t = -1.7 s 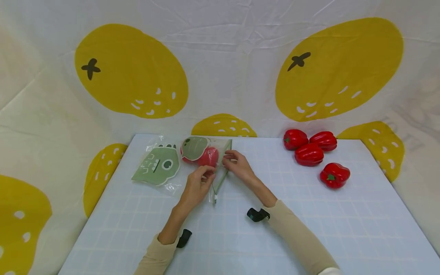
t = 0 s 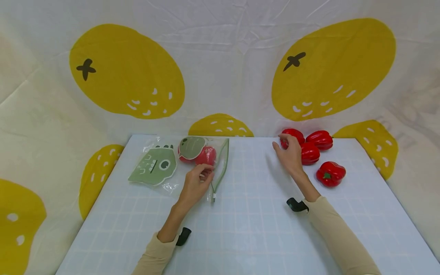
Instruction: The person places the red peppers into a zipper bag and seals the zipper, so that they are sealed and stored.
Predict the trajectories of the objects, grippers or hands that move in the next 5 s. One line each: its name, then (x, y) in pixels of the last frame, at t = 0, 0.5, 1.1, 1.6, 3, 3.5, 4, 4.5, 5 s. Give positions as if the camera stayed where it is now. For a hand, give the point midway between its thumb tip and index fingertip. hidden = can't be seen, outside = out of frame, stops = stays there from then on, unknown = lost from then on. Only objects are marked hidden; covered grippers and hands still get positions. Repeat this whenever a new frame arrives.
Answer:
red bell pepper: (292, 137) (291, 138) (291, 139) (289, 138) (280, 144) (274, 147) (263, 151) (255, 152) (246, 153)
right hand: (277, 140) (286, 137) (290, 137) (290, 138) (282, 143) (277, 145) (269, 148) (263, 149) (254, 150)

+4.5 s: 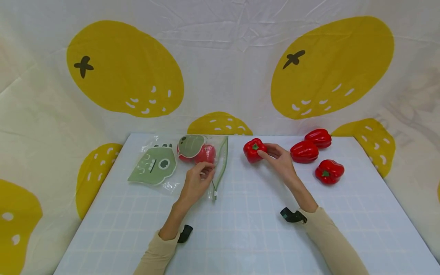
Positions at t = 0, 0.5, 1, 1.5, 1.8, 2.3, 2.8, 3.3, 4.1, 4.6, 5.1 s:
red bell pepper: (255, 150) (245, 151) (235, 152) (229, 155) (226, 155) (223, 156) (219, 157) (217, 157) (210, 157) (207, 156) (203, 156)
right hand: (262, 148) (254, 149) (244, 149) (236, 151) (234, 152) (230, 153) (226, 152) (223, 154) (217, 155) (214, 155) (211, 155)

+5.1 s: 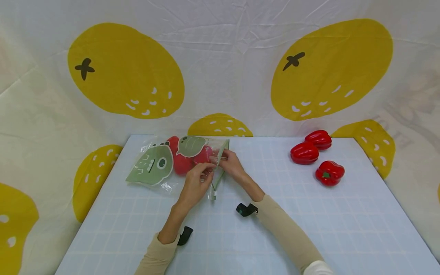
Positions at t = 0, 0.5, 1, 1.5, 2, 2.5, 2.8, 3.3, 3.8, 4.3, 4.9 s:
right hand: (211, 156) (219, 157) (231, 155) (241, 152) (257, 147) (277, 143) (287, 140) (304, 137) (309, 143) (308, 148) (306, 149)

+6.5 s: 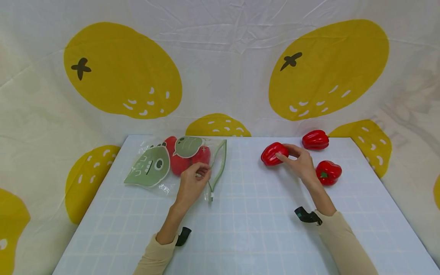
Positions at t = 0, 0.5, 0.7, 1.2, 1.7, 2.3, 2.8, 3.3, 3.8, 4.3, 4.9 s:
red bell pepper: (274, 154) (262, 155) (257, 154) (243, 155) (231, 155) (224, 157) (219, 158) (215, 158) (212, 157) (208, 157) (203, 157)
right hand: (281, 149) (269, 150) (264, 150) (250, 150) (237, 151) (228, 152) (223, 153) (220, 154) (217, 156) (214, 158) (212, 158)

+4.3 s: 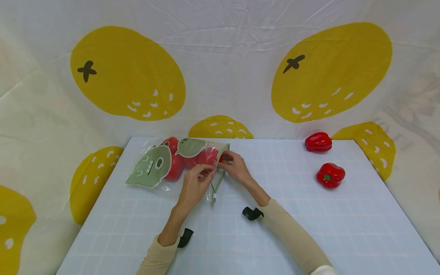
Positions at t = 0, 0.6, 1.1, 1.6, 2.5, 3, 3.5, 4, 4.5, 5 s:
red bell pepper: (210, 158) (205, 158) (202, 158) stops
right hand: (216, 159) (214, 159) (212, 161) (217, 162) (242, 161) (260, 159) (278, 158) (297, 158) (315, 158) (328, 166)

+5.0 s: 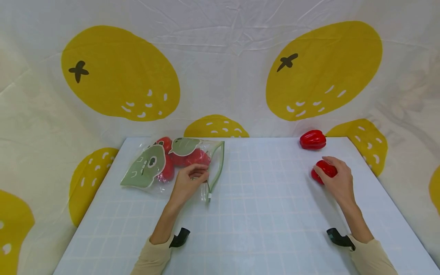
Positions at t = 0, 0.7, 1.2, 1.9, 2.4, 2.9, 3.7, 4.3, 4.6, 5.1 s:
red bell pepper: (324, 173) (325, 172) (326, 173) (323, 173) (313, 168) (300, 165) (281, 159) (267, 157) (259, 156) (244, 157)
right hand: (322, 163) (326, 168) (329, 169) (328, 173) (321, 168) (309, 164) (289, 157) (275, 155) (267, 155) (251, 155)

